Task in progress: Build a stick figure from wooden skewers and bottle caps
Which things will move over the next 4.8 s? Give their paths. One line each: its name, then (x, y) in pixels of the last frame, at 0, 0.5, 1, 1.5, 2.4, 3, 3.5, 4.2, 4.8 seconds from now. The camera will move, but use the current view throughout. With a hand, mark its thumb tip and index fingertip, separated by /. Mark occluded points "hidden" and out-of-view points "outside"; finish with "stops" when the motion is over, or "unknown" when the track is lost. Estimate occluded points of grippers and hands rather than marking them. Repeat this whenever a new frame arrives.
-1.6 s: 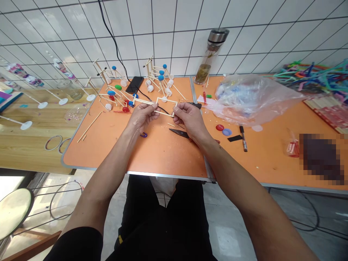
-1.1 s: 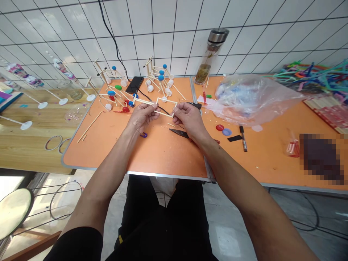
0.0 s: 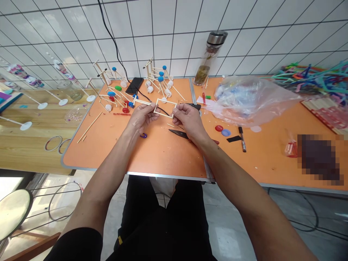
wooden skewer stick figure frame: (158, 106) (157, 106) (157, 106) (158, 107) (153, 117) (154, 119) (150, 119) stops
left hand: (157, 103)/(157, 106) (156, 103)/(157, 106) (156, 103)/(157, 106) (156, 103)/(157, 107) (156, 112)/(151, 119) (151, 117)/(151, 118) (147, 109)/(147, 110) (170, 112)/(170, 113) (169, 109)/(167, 118)
right hand: (168, 108)/(175, 113) (168, 108)/(175, 113) (169, 109)/(175, 113) (169, 108)/(174, 113) (174, 106)/(178, 110) (176, 107)/(179, 110) (175, 109)/(178, 110) (170, 104)/(177, 110) (171, 106)/(175, 115)

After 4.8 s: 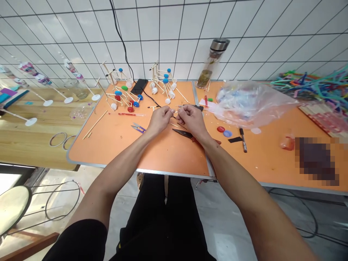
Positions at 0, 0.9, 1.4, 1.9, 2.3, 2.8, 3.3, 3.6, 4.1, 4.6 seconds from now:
red bottle cap: (221, 129) (221, 129) (221, 129) (221, 129) (221, 126) (233, 127) (249, 128) (261, 129) (177, 108) (178, 110)
translucent white bottle cap: (256, 130) (256, 130) (256, 130) (256, 130) (256, 130) (256, 130) (215, 120) (196, 115) (170, 109) (171, 111)
left hand: (174, 109)/(171, 118) (175, 115)/(175, 120) (173, 115)/(178, 113) (178, 117)/(177, 118) (178, 122)/(179, 123) (183, 128)/(182, 131) (178, 138)/(179, 141) (177, 134)/(179, 137) (174, 108)/(171, 105) (177, 112)/(171, 107)
right hand: (176, 105)/(180, 115) (175, 104)/(178, 120) (184, 98)/(185, 115) (213, 106)/(207, 104) (219, 130)/(216, 127) (269, 126)/(263, 122) (260, 135)/(259, 133) (250, 130)/(253, 128) (171, 109)/(171, 108) (173, 113)/(173, 109)

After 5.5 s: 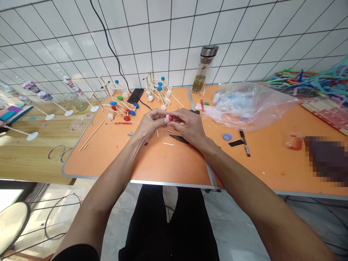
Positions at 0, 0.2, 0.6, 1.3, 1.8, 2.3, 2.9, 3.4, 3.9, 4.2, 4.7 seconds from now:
red bottle cap: (171, 117) (170, 118) (169, 117) (170, 118) (170, 118) (172, 117) (178, 112) (174, 113) (171, 117) stops
left hand: (172, 120)/(167, 115) (171, 119)/(168, 115) (170, 117)/(166, 114) (172, 119)/(165, 115) (173, 118)/(166, 115) (169, 114)/(165, 112) (166, 107)/(167, 109) (169, 110)/(167, 111) (172, 115)/(168, 115) (173, 116)/(168, 117) (174, 117)/(169, 116)
right hand: (169, 122)/(166, 117) (168, 122)/(165, 117) (167, 122)/(167, 117) (167, 123)/(168, 120) (167, 123)/(167, 118) (169, 121)/(169, 116) (180, 107)/(173, 110) (169, 117)/(170, 111) (167, 121)/(167, 116) (168, 121)/(167, 118) (171, 121)/(169, 118)

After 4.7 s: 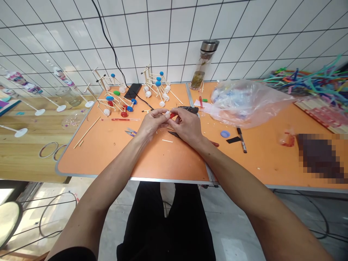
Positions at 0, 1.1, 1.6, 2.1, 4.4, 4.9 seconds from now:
red bottle cap: (172, 115) hidden hidden (164, 113) (157, 110) (157, 111)
translucent white bottle cap: (168, 114) (167, 115) (169, 113) (171, 112) (262, 135) (262, 135)
left hand: (173, 113)/(168, 112) (171, 113)/(163, 111) (171, 114)/(167, 110) (164, 112)/(162, 109) (158, 108)/(156, 105) (159, 108)/(156, 106)

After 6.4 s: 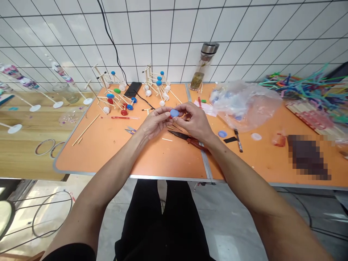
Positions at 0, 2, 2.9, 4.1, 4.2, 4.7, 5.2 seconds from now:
red bottle cap: hidden (172, 112) (173, 114) (174, 117) (174, 117) (176, 118) (173, 115)
blue bottle cap: hidden hidden hidden (261, 113) (262, 113) (258, 117) (231, 114)
left hand: (174, 113)/(171, 110) (174, 114)/(168, 111) (176, 115)/(170, 112) (176, 117)/(171, 113) (176, 117)/(171, 113) (178, 119)/(173, 115) (175, 115)/(171, 111)

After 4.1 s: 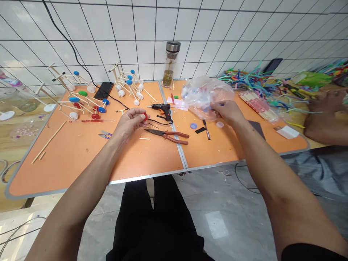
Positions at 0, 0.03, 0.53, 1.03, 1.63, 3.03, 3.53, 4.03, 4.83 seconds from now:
red bottle cap: (145, 117) (145, 117) (148, 118) (144, 115) (136, 112) hidden hidden (208, 123) (208, 123)
blue bottle cap: (194, 126) (194, 126) (194, 126) (194, 126) (194, 126) (194, 126) (179, 115) (144, 115) (150, 124)
blue bottle cap: hidden hidden hidden hidden (141, 133) (140, 130) (146, 122) (143, 122) hidden
blue bottle cap: (221, 104) (222, 104) (220, 108) (197, 108) (148, 125) (154, 127) (154, 127) (154, 127) hidden
left hand: (148, 116)/(144, 113) (148, 116)/(144, 113) (151, 118)/(146, 114) (147, 115)/(144, 111) (140, 107)/(134, 107) (140, 130)/(138, 130) (150, 126)/(145, 121) (150, 123)/(147, 119) (150, 123)/(150, 126)
right hand: (209, 102)/(212, 108) (210, 104)/(213, 108) (205, 110)/(213, 111) (181, 110)/(187, 112) (146, 118)/(143, 110) (200, 122)/(198, 117) (176, 117)/(173, 114) (141, 117)/(148, 116) (148, 131)/(145, 124)

